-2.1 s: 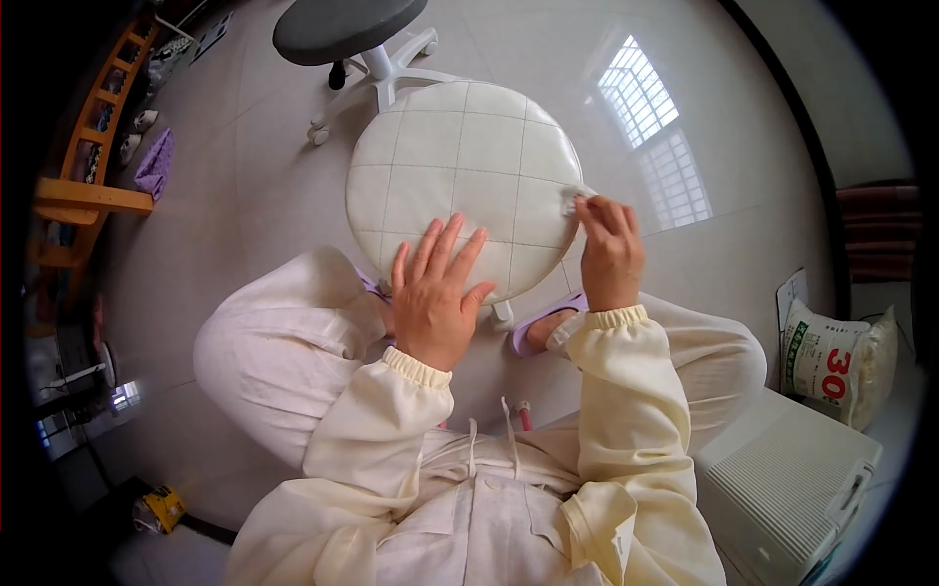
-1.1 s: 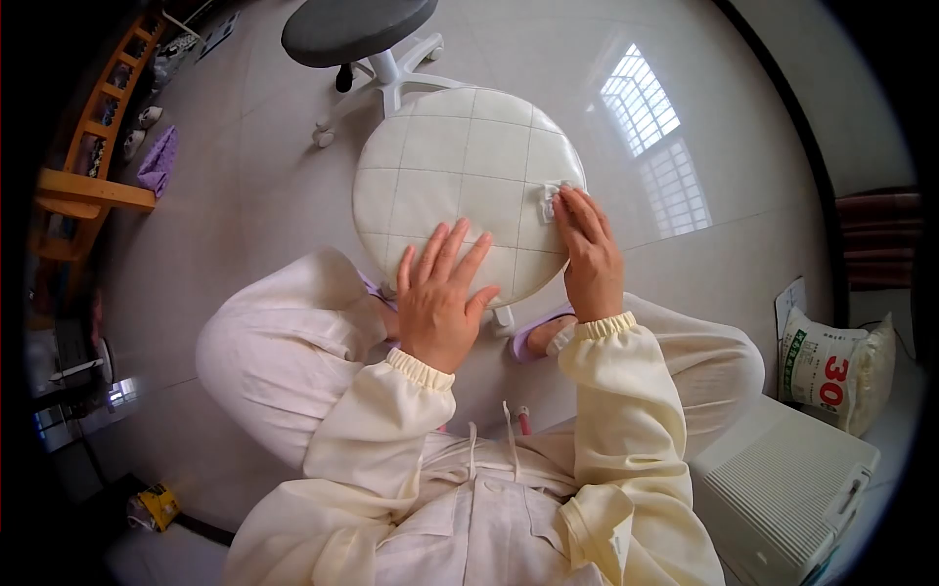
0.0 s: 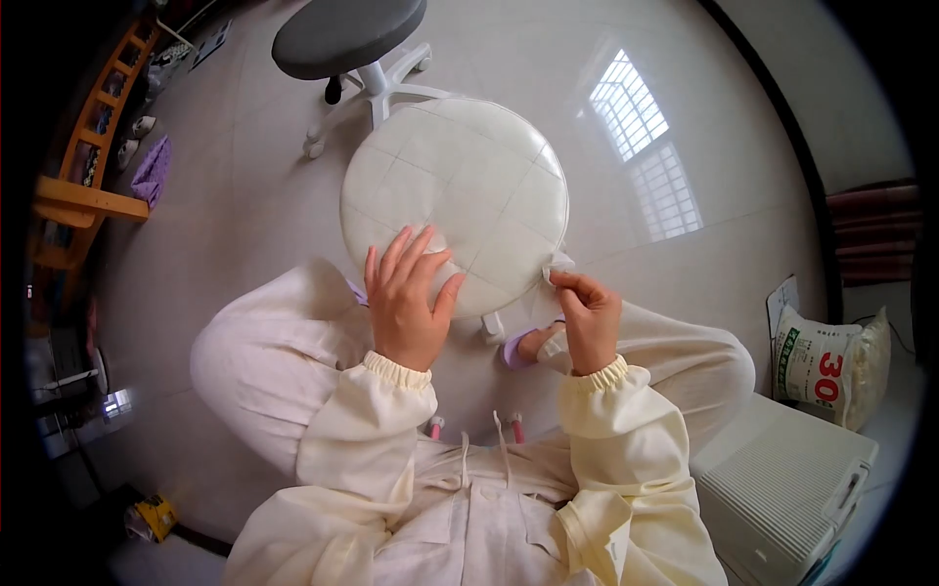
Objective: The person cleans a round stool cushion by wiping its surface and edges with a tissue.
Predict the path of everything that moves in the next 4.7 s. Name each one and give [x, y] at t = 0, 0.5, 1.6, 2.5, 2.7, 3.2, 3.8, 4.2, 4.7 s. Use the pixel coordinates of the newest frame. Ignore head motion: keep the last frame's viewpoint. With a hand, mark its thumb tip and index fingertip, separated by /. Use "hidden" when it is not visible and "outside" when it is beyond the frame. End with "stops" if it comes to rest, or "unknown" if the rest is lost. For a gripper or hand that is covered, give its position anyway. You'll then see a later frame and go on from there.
white tissue: [558, 267] [566, 224] [570, 216] [558, 176] [562, 213] [556, 165] [567, 208] [565, 213] [561, 203]
left hand: [457, 282]/[446, 253] [487, 299]/[477, 246] [472, 305]/[471, 249] [472, 299]/[471, 246] unknown
right hand: [562, 283]/[552, 273] [566, 259]/[565, 235] [571, 221]/[571, 203] [559, 167]/[558, 166] [567, 203]/[568, 203] [564, 180]/[563, 172] [572, 224]/[568, 221] [568, 225]/[566, 223] [565, 219]/[562, 218]

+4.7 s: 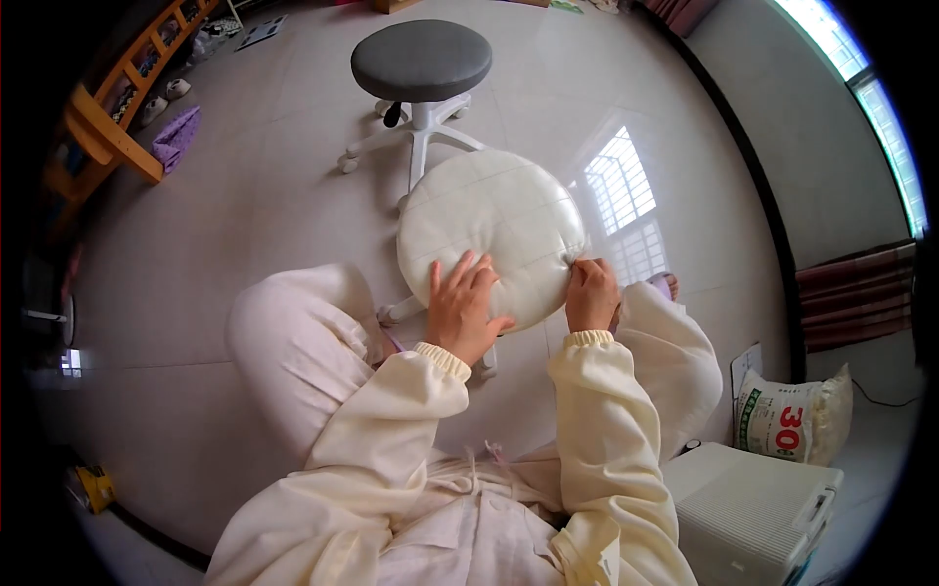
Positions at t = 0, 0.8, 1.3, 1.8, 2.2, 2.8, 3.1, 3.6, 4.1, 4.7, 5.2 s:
round white cushioned stool: [491, 243] [500, 238] [499, 239] [498, 241] [503, 249] [509, 269] [509, 269] stops
white tissue: [575, 252] [570, 284] [588, 248] [582, 288] [585, 249] [585, 249] [600, 255] [593, 249] [589, 228] [598, 310] [591, 347]
left hand: [508, 320]/[493, 276] [515, 310]/[503, 254] unknown
right hand: [578, 265]/[574, 264] [573, 295]/[575, 289] [602, 234]/[601, 234] [586, 269]/[585, 273] [589, 259]/[590, 257] [590, 263]/[591, 258] [611, 263]/[613, 260] [599, 228]/[598, 229] [596, 248]/[586, 239] [609, 302]/[597, 294] [612, 329]/[601, 323]

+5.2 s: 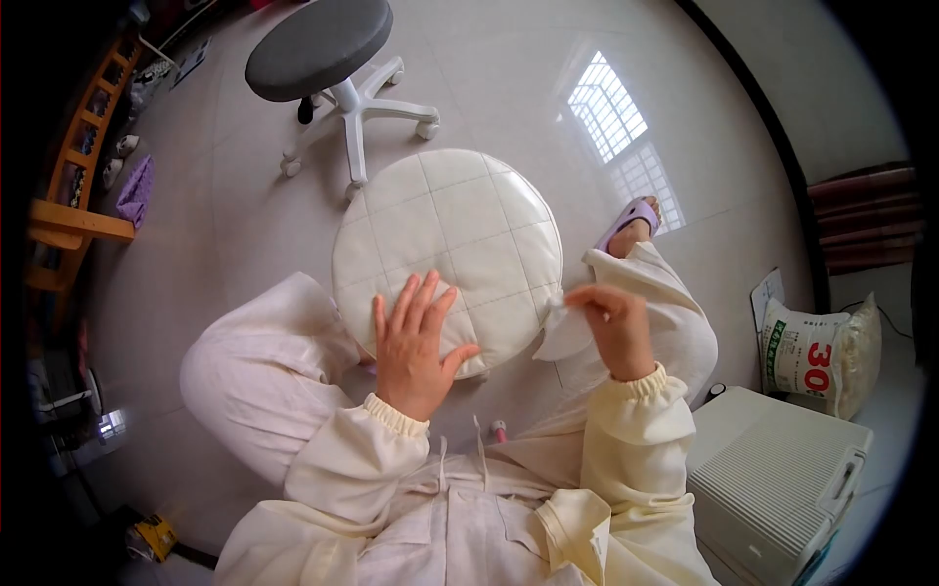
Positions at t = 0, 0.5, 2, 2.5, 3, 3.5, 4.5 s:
white tissue: [560, 328] [549, 200] [592, 257] [564, 246] [562, 307] [496, 197] [520, 184]
right hand: [585, 302]/[570, 297] [561, 196]/[552, 183] [604, 262]/[605, 248] [565, 272]/[559, 265] [581, 300]/[573, 283] [484, 255]/[462, 225] [526, 228]/[506, 202]

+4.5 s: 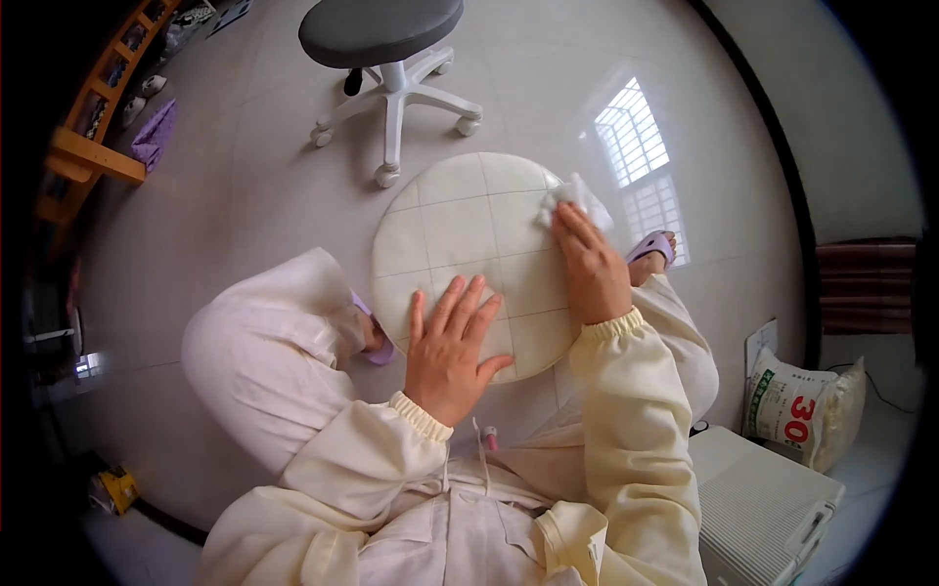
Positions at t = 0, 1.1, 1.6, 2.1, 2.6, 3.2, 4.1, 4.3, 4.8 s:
white tissue: [572, 204] [553, 171] [600, 248] [629, 200] [541, 170] [582, 220] [564, 198] [533, 205] [511, 176]
right hand: [570, 247]/[556, 219] [574, 190]/[555, 174] [606, 252]/[593, 245] [650, 206]/[646, 185] [549, 222]/[530, 186] [584, 268]/[563, 241] [558, 244]/[541, 219] [532, 264]/[513, 224] [508, 241]/[492, 202]

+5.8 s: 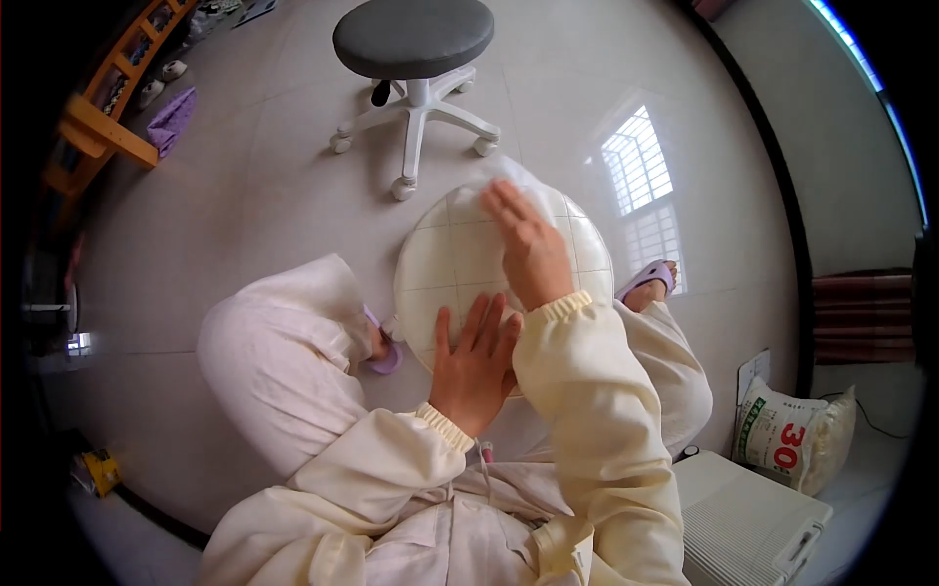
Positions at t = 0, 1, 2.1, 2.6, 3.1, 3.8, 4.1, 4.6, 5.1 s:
white tissue: [514, 180] [514, 181] [576, 197] [625, 245] [610, 229] [607, 249] [596, 269] [574, 291] [578, 282]
right hand: [505, 229]/[488, 194] [515, 229]/[510, 195] [591, 236]/[582, 204] [651, 268]/[642, 229] [617, 276]/[608, 241] [587, 305]/[581, 267] [582, 324]/[577, 288] [592, 303]/[601, 270] [584, 303]/[586, 283]

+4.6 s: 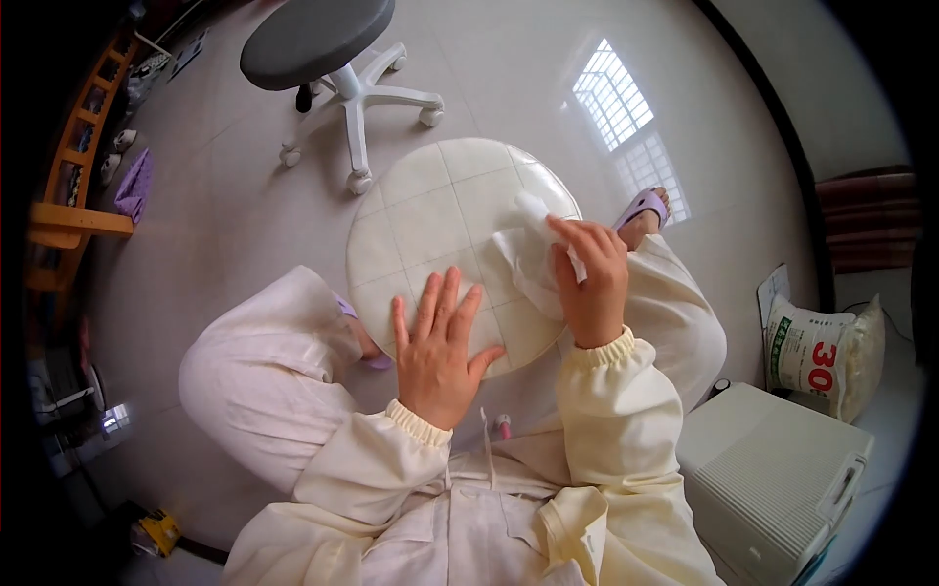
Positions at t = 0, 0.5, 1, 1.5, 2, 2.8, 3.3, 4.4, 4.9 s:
white tissue: [528, 246] [534, 235] [529, 199] [560, 190] [580, 291] [558, 283] [551, 264] [598, 226] [601, 257]
right hand: [554, 255]/[553, 216] [546, 257]/[542, 234] [541, 219]/[533, 211] [582, 209]/[579, 203] [583, 303]/[583, 302] [567, 310]/[560, 279] [566, 276]/[558, 250] [589, 244]/[584, 227] [586, 278]/[587, 260]

